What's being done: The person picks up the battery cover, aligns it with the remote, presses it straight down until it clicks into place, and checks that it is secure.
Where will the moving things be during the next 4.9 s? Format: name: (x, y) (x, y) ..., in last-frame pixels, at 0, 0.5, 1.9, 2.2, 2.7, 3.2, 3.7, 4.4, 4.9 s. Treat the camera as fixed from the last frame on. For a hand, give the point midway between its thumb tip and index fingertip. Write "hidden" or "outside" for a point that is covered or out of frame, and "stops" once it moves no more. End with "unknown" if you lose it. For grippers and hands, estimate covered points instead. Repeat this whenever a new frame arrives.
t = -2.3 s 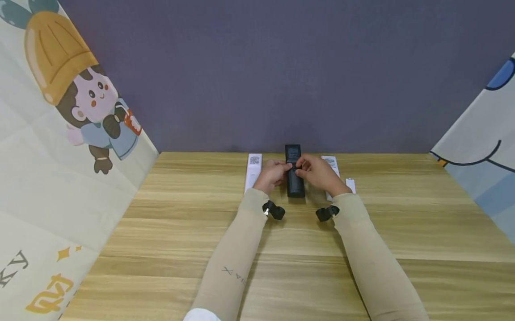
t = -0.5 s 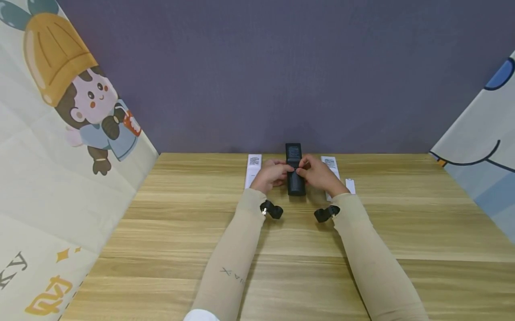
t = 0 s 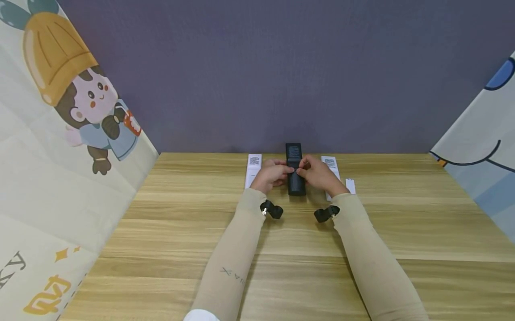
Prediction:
black remote control: (295, 169) (295, 169) (293, 173) (293, 175) (292, 177) stops
left hand: (295, 166) (295, 167) (294, 172) (294, 175) (292, 176) (290, 178) (290, 179) (289, 178) (289, 171)
right hand: (301, 169) (301, 169) (299, 175) (299, 178) stops

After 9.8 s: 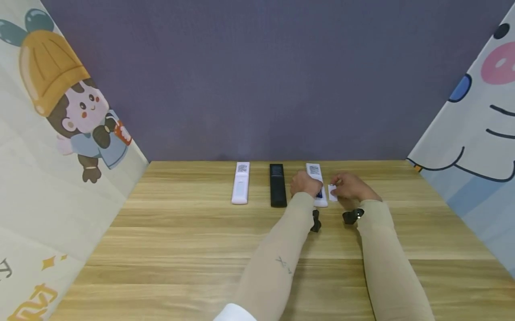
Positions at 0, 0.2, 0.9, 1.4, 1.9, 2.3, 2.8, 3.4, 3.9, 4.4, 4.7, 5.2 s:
right hand: (336, 190) (336, 190) (335, 190) (336, 191) (336, 191) (335, 191) (335, 191) (336, 190) (337, 188) (338, 187) (338, 183) (340, 177)

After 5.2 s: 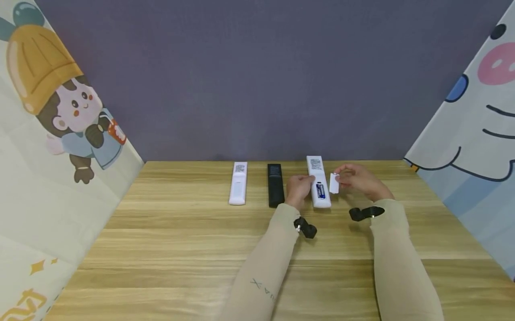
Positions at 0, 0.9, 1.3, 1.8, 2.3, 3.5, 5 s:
white battery cover: (334, 183) (327, 184) (326, 186) (325, 188) (323, 188) stops
right hand: (338, 177) (333, 176) (331, 179) (330, 179) (329, 180) stops

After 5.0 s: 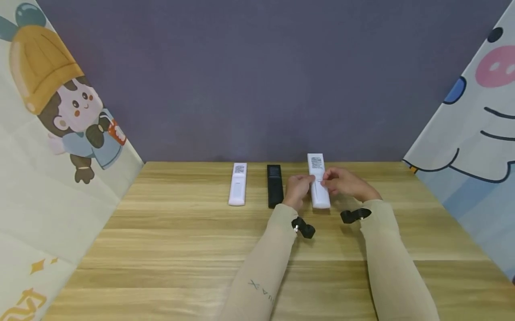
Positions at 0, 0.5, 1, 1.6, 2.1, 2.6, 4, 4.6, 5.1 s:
left hand: (318, 177) (321, 178) (321, 179) (321, 179) (319, 180) (315, 183) (315, 189) (314, 189) (314, 184)

